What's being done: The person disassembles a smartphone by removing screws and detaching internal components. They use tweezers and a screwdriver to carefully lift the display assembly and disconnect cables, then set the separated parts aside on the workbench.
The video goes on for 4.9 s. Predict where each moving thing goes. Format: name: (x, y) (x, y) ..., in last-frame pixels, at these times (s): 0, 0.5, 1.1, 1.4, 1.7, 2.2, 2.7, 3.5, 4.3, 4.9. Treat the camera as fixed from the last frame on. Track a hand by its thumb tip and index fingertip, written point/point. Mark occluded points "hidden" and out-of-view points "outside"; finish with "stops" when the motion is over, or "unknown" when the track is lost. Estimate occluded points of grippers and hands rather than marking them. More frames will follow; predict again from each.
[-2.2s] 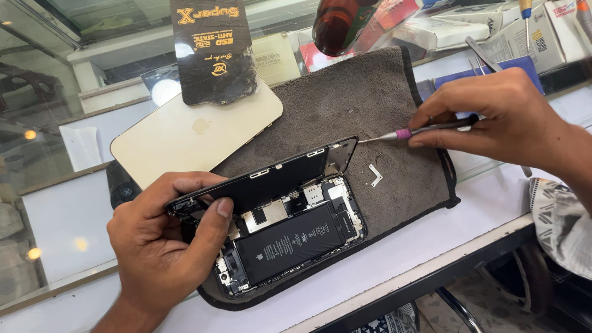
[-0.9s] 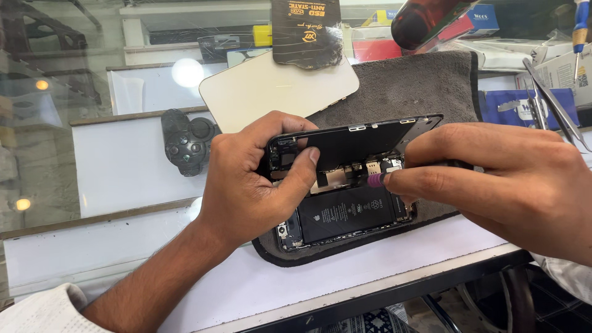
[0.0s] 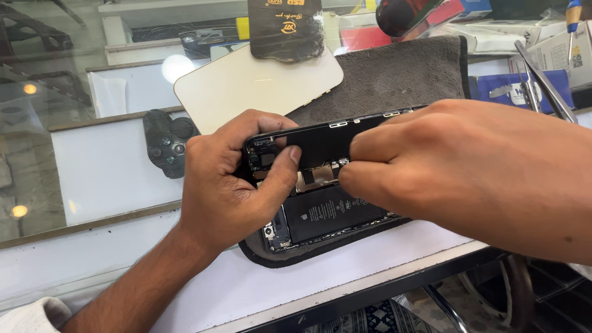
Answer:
opened black smartphone: (326, 180) (328, 180) (330, 182) (328, 182) (327, 182) (328, 182) (326, 181) (336, 175) stops
precision screwdriver with purple band: hidden hidden hidden hidden hidden (349, 189) (351, 182) (497, 108) (469, 104) (473, 120)
left hand: (294, 151)/(296, 139) (297, 149)/(298, 138) (295, 151)/(298, 139) (295, 151)/(297, 139) (295, 152)/(297, 140) (294, 151)/(296, 139) (292, 153)/(294, 140) (293, 148)/(293, 135) (287, 148)/(282, 134) (285, 147)/(278, 134)
right hand: (409, 202)/(388, 186) (411, 188)/(385, 172) (405, 195)/(375, 186) (379, 208)/(375, 181) (393, 205)/(366, 178) (403, 213)/(365, 179) (407, 209)/(365, 190) (521, 128)/(513, 118) (483, 111)/(484, 96) (492, 134)/(478, 115)

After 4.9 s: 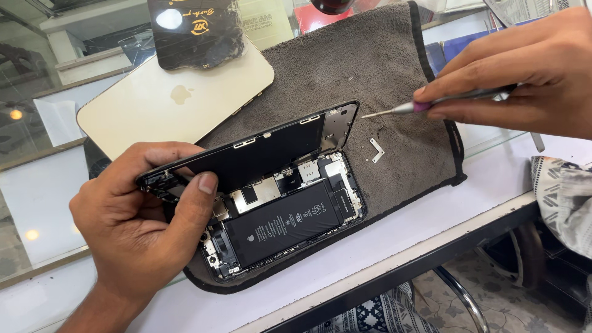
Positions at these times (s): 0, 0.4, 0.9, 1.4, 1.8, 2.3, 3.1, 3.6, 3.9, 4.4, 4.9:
opened black smartphone: (266, 194) (264, 197) (250, 208) (241, 212) (239, 211) (242, 210) (253, 202) stops
precision screwdriver with purple band: (426, 105) (486, 133) (306, 198) (299, 191) (282, 203) (265, 208) hidden hidden (279, 198) (292, 194) (436, 91)
left hand: (205, 174)/(197, 160) (203, 178)/(202, 163) (205, 180)/(206, 165) (204, 185)/(204, 168) (203, 183)/(203, 166) (203, 182)/(204, 168) (208, 175)/(207, 161) (206, 177)/(207, 163) (206, 177)/(209, 166) (205, 177)/(207, 163) (203, 175)/(203, 161)
right hand: (447, 119)/(429, 100) (481, 143)/(443, 129) (372, 201)/(313, 198) (355, 185)/(310, 189) (333, 234)/(299, 199) (329, 232)/(280, 208) (310, 236)/(280, 209) (320, 226)/(291, 194) (329, 227)/(291, 191) (354, 211)/(316, 205) (456, 100)/(457, 89)

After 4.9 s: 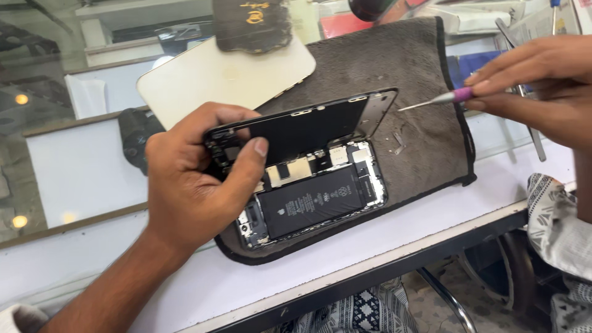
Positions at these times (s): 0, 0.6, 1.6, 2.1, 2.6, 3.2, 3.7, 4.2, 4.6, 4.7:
opened black smartphone: (303, 171) (309, 169) (300, 171) (286, 182) (282, 181) (280, 182) (276, 182) (273, 187) (267, 200) (267, 201)
precision screwdriver with purple band: (464, 93) (449, 99) (408, 178) (300, 181) (288, 183) (284, 190) (283, 190) hidden hidden hidden
left hand: (260, 141)/(260, 128) (262, 143)/(259, 130) (260, 143)/(264, 132) (258, 151)/(262, 134) stops
right hand: (482, 103)/(485, 93) (456, 101)/(463, 88) (428, 192)/(397, 179) (354, 189)/(302, 179) (336, 200)/(290, 177) (320, 229)/(295, 186) (321, 228)/(302, 185) (337, 220)/(310, 189) (328, 231)/(292, 208) (316, 224)/(279, 201)

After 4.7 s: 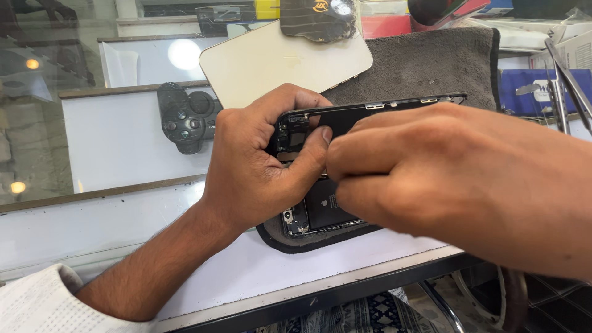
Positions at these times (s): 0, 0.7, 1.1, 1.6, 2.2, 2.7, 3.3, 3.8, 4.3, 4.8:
opened black smartphone: (326, 183) (318, 193) (332, 167) (337, 165) (351, 165) (362, 162) stops
precision screwdriver with purple band: hidden hidden (338, 173) (346, 173) (379, 167) (516, 112) (499, 110) (506, 122) (435, 122) hidden
left hand: (326, 132)/(328, 119) (325, 131)/(328, 116) (322, 133)/(327, 118) (321, 134)/(326, 119) (321, 131)/(324, 118) (322, 126)/(323, 116) (320, 129)/(320, 116) (317, 128)/(315, 113) stops
right hand: (377, 211)/(343, 184) (381, 212)/(363, 177) (388, 216)/(363, 179) (399, 214)/(359, 185) (451, 197)/(416, 179) (530, 128)/(531, 113) (512, 115)/(519, 103) (514, 127)/(520, 113) (491, 152)/(451, 125) (487, 158)/(438, 127)

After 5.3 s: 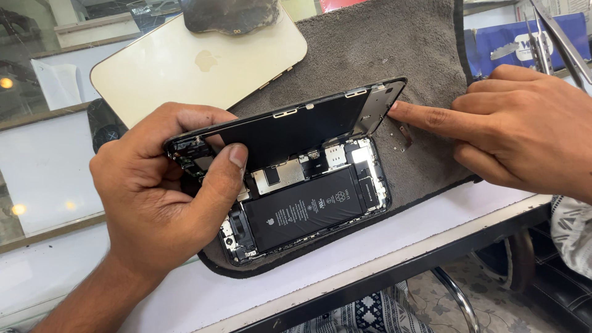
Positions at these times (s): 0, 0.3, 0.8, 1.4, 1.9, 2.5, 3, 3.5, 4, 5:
opened black smartphone: (298, 174) (298, 173) (294, 178) (270, 194) (262, 198) (261, 199) (255, 202) (257, 200) (262, 197) (254, 203)
precision screwdriver with purple band: hidden hidden (537, 127) (296, 190) (281, 175) (274, 178) (274, 178) (273, 175) (270, 174) (266, 180)
left hand: (236, 146)/(231, 136) (234, 148)/(230, 135) (238, 149)/(238, 135) (236, 156)/(237, 138) stops
right hand: (461, 134)/(403, 110) (475, 138)/(415, 115) (481, 121)/(447, 89) (361, 216)/(306, 197) (339, 186)/(292, 179) (334, 182)/(280, 176) (333, 182)/(283, 177) (329, 182)/(282, 175) (340, 186)/(284, 180) (315, 213)/(288, 179)

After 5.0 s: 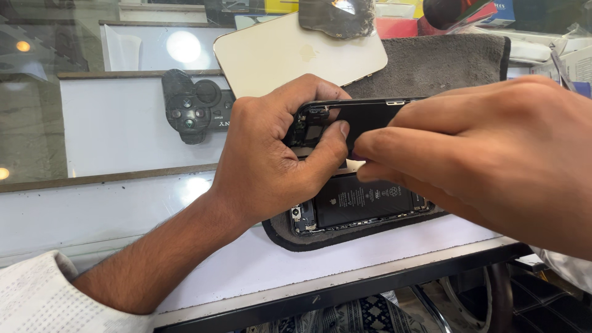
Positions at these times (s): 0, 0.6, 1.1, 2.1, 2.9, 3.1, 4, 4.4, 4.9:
left hand: (343, 127)/(346, 114) (340, 126)/(348, 111) (339, 126)/(345, 113) (306, 91)/(346, 111) (311, 94)/(345, 111) stops
right hand: (398, 188)/(373, 157) (402, 167)/(358, 149) (416, 162)/(356, 142) (405, 166)/(377, 150) (410, 152)/(347, 148) (410, 158)/(352, 146) (392, 172)/(376, 150) (400, 181)/(364, 152) (420, 179)/(379, 166)

